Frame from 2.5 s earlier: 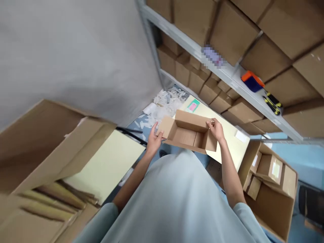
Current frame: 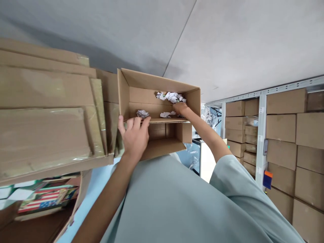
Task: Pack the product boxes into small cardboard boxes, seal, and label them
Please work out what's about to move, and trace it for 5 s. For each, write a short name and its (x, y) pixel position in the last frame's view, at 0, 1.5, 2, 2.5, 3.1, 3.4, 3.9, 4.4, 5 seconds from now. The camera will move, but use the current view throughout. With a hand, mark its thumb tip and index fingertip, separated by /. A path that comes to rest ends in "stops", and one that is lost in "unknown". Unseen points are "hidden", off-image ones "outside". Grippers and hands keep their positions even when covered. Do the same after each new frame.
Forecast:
small cardboard box: (163, 138) (163, 138) (163, 138) (163, 138) (163, 138) (163, 138) (163, 138) (163, 138) (181, 150)
large open carton of crumpled paper: (159, 97) (158, 99) (157, 96) (158, 94) (157, 96) (156, 101) (158, 100) (158, 89) (137, 77)
crumpled paper wad: (168, 115) (168, 115) (168, 115) (168, 115) (168, 115) (168, 115) (168, 115) (168, 115) (200, 154)
crumpled paper wad: hidden hidden (162, 102) (163, 101) (164, 134) (164, 134) (164, 134) (164, 134) (187, 150)
crumpled paper ball: (143, 114) (143, 114) (143, 114) (143, 114) (143, 114) (143, 114) (139, 104) (159, 137) (184, 148)
left hand: (147, 125)/(153, 118) (145, 126)/(151, 118) (146, 126)/(151, 118) (147, 127)/(153, 118) (146, 126)/(151, 118) (145, 127)/(149, 120) (146, 127)/(150, 121) (147, 128)/(151, 118) (159, 144)/(143, 131)
right hand: (172, 106)/(174, 102) (164, 116)/(162, 115) (169, 114)/(166, 109) (166, 106)/(166, 102) (167, 120)/(163, 118) (149, 113)/(145, 111) (146, 103)/(146, 100) (168, 144)/(168, 137) (200, 156)/(196, 157)

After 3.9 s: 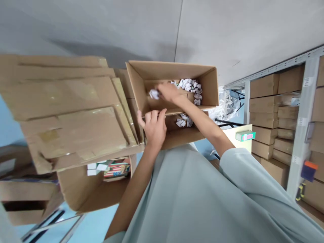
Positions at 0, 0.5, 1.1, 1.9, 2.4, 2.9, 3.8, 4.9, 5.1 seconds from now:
small cardboard box: (181, 130) (181, 130) (204, 140) (248, 162) (245, 161) (245, 161) (245, 161) (245, 165) (232, 155)
green and pink product box: (246, 136) (246, 136) (246, 136) (246, 136) (246, 136) (252, 157) (256, 167) (247, 167) (230, 158)
large open carton of crumpled paper: (173, 88) (171, 78) (168, 79) stops
crumpled paper wad: (187, 120) (187, 120) (210, 137) (248, 166) (248, 166) (248, 166) hidden hidden hidden
crumpled paper wad: (181, 122) (181, 122) (207, 137) (246, 162) (245, 161) (245, 161) hidden hidden hidden
crumpled paper ball: (154, 94) (177, 126) (203, 136) (247, 157) (244, 155) (244, 155) hidden hidden hidden
left hand: (163, 117)/(167, 110) (165, 118)/(167, 107) (178, 132)/(162, 121) (245, 149)/(245, 143) (243, 143)/(243, 133) unknown
right hand: (160, 92)/(159, 89) (186, 133)/(185, 126) (221, 143)/(216, 144) (259, 179)/(251, 180) (257, 187)/(249, 185) (265, 190)/(256, 187) (248, 171)/(247, 165) (244, 179)/(241, 179) (236, 170)/(232, 169)

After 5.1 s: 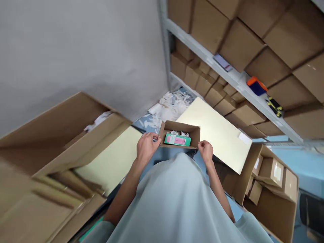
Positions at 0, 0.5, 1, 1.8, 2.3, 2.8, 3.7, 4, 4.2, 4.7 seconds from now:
small cardboard box: (180, 136) (99, 162) (90, 161) (90, 161) (90, 161) (90, 161) (90, 161) (93, 164) (95, 167) (139, 158)
green and pink product box: (178, 140) (116, 158) (112, 157) (112, 157) (112, 157) (112, 157) (112, 157) (110, 160) (111, 161) (144, 159)
large open carton of crumpled paper: (66, 138) (66, 138) (86, 128) (94, 131) (93, 129) (97, 126) stops
small crumpled paper ball: hidden hidden (82, 121) (94, 119) (105, 153) (113, 156) (113, 156) (115, 157) (116, 158) hidden
small crumpled paper ball: hidden hidden hidden (98, 125) (98, 125) (92, 142) (77, 180) (84, 179) (87, 180) hidden
left hand: (158, 138)/(158, 140) (69, 191)/(76, 192) (61, 171)/(32, 168) (60, 165)/(46, 163) (63, 165)/(46, 163) (58, 166)/(45, 163) (64, 173)/(34, 171) (77, 189)/(68, 191) (79, 195)/(82, 194) (115, 173)/(117, 175)
right hand: (199, 143)/(198, 145) (132, 144)/(135, 146) (88, 123)/(94, 123) (90, 121)/(91, 118) (91, 151)/(91, 146) unknown

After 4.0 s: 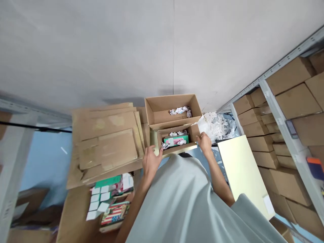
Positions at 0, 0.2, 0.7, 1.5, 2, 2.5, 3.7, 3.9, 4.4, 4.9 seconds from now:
small cardboard box: (175, 139) (175, 141) (201, 156) (260, 180) (260, 178) (257, 177) (262, 171) (261, 171) (266, 170) (266, 170)
green and pink product box: (175, 140) (176, 142) (197, 157) (255, 179) (259, 176) hidden hidden hidden hidden hidden
orange and blue tape dispenser: (316, 168) (316, 168) (316, 168) (316, 168) (316, 168) (316, 168) (316, 168) (316, 168) (316, 168) (307, 160)
left hand: (161, 148)/(154, 145) (159, 152)/(158, 152) (184, 155)/(183, 157) (251, 171)/(249, 169) (251, 167)/(259, 161) (251, 167)/(250, 166) (255, 160)/(254, 161) (253, 159)/(251, 160) (289, 162)/(289, 164) (308, 162)/(311, 166)
right hand: (198, 137)/(200, 136) (200, 140)/(200, 141) (221, 161)/(219, 162) (261, 194)/(258, 192) (261, 192)/(269, 190) (261, 189)/(259, 186) (261, 184)/(260, 180) (261, 184)/(260, 180) (303, 173)/(303, 172) (308, 165)/(310, 163)

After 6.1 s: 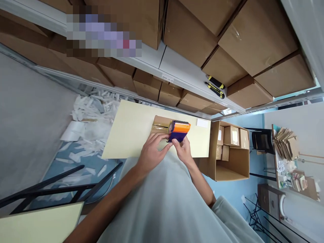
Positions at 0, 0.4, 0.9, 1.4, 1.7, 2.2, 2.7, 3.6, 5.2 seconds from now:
small cardboard box: (162, 127) (162, 127) (162, 127) (162, 127) (162, 127) (162, 127) (162, 127) (170, 129) (173, 130)
orange and blue tape dispenser: (179, 131) (173, 138) (174, 143) (171, 148) (178, 132) (175, 128) (174, 130) (176, 130) (195, 135)
left hand: (170, 141)/(169, 137) (165, 132)/(166, 126) (165, 142)/(164, 144) (152, 137)/(150, 138) (150, 125)/(147, 126) (150, 122)/(147, 123) (151, 125)/(149, 123) (154, 126)/(153, 126) (157, 127)/(154, 124)
right hand: (172, 139)/(172, 134) (171, 149)/(174, 142) (174, 154)/(177, 147) (171, 153)/(176, 153) (176, 136)/(184, 136) (171, 132)/(181, 131) (168, 134)/(178, 133) (171, 135)/(176, 133) (192, 136)/(193, 136)

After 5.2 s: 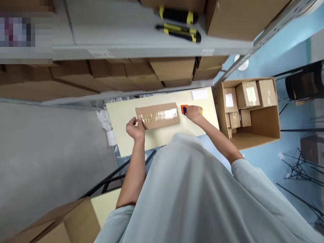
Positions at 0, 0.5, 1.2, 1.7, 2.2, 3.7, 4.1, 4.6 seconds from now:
small cardboard box: (158, 115) (142, 118) (145, 117) (155, 114) (157, 115) (149, 118) (145, 121) (145, 121)
orange and blue tape dispenser: (190, 111) (133, 33) (112, 15) (112, 15) (112, 15) (112, 15) (112, 15) (102, 5)
left hand: (140, 118)/(137, 116) (143, 67)/(141, 40) (135, 100)/(128, 89) (156, 115)/(137, 112) (146, 114)/(141, 114) (132, 134)/(134, 127) (102, 98)/(97, 84) (79, 92)/(69, 72)
right hand: (185, 114)/(187, 113) (139, 49)/(146, 41) (131, 43)/(130, 23) (165, 111)/(177, 105) unknown

